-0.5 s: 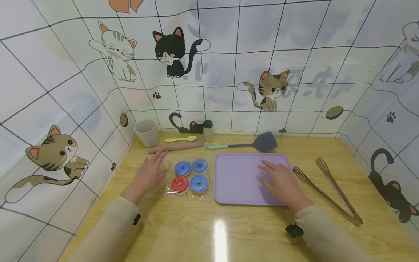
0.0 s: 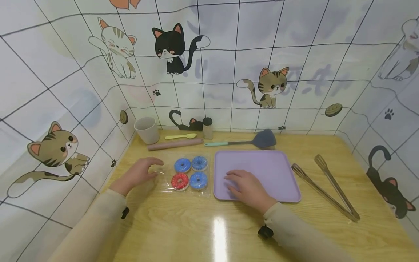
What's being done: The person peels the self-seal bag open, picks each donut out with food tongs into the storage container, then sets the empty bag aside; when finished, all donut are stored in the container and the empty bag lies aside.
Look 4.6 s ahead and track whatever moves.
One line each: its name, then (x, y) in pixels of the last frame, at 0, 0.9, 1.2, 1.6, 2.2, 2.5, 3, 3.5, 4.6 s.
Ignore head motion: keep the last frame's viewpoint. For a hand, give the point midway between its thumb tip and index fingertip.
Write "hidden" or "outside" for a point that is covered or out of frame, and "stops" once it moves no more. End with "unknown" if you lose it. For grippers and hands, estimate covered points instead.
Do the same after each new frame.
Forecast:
right hand: (229, 182) (207, 193) (207, 194) (208, 194) (209, 193) (211, 191) (218, 190) (213, 180) (212, 179)

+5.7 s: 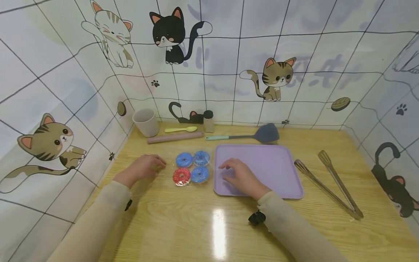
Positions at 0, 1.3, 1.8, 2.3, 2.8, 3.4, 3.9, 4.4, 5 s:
right hand: (224, 174) (212, 168) (218, 167) (223, 168) (226, 171) (220, 159) (215, 160) (223, 161) (227, 162)

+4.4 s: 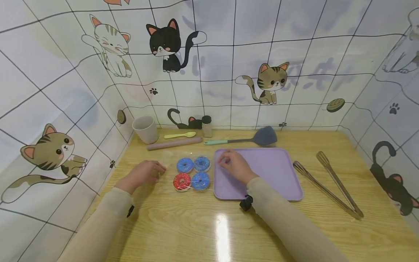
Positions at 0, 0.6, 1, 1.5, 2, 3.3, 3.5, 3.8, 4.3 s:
left hand: (164, 177) (164, 176) (164, 177) (169, 169) (194, 167) (204, 166) (202, 163) (199, 159) (198, 158)
right hand: (222, 164) (226, 166) (221, 168) (220, 173) (220, 177) (220, 178) (220, 178) (220, 179) (226, 178)

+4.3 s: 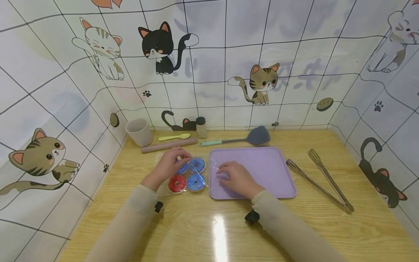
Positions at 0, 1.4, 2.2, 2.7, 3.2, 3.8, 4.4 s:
metal food tongs: (323, 182) (323, 182) (322, 181) (323, 180) (314, 174) (273, 172) (242, 172)
right hand: (221, 178) (311, 173) (326, 180) (327, 182) (319, 177) (277, 177) (249, 175)

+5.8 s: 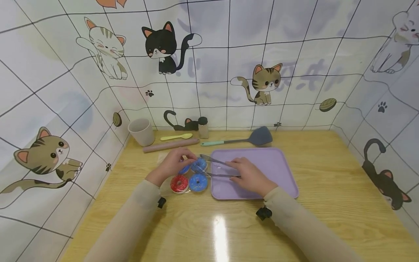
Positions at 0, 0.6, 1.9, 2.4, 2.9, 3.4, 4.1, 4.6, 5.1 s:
metal food tongs: (224, 169) (227, 169) (280, 167) (291, 167) (295, 168) (293, 167) (262, 170) (241, 171) (235, 174)
blue donut with dark sprinkles: (199, 165) (203, 166) (252, 158) (264, 156) (267, 157) stops
right hand: (230, 171) (235, 171) (288, 171) (299, 170) (304, 172) (301, 171) (270, 172) (250, 172) (243, 175)

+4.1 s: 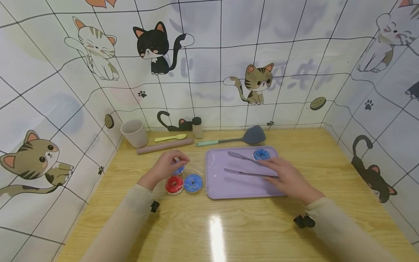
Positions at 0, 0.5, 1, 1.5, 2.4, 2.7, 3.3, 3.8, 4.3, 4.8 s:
metal food tongs: (256, 168) (235, 170) (229, 174) (225, 176) (219, 178) (225, 177) (249, 175) (259, 166) (258, 161) (258, 162)
blue donut with light sprinkles: (193, 183) (193, 183) (193, 183) (193, 183) (188, 183) (193, 179) (217, 174) (230, 161) (231, 156) (231, 156)
right hand: (264, 170) (244, 171) (238, 174) (232, 175) (228, 177) (235, 176) (260, 176) (270, 169) (270, 164) (271, 164)

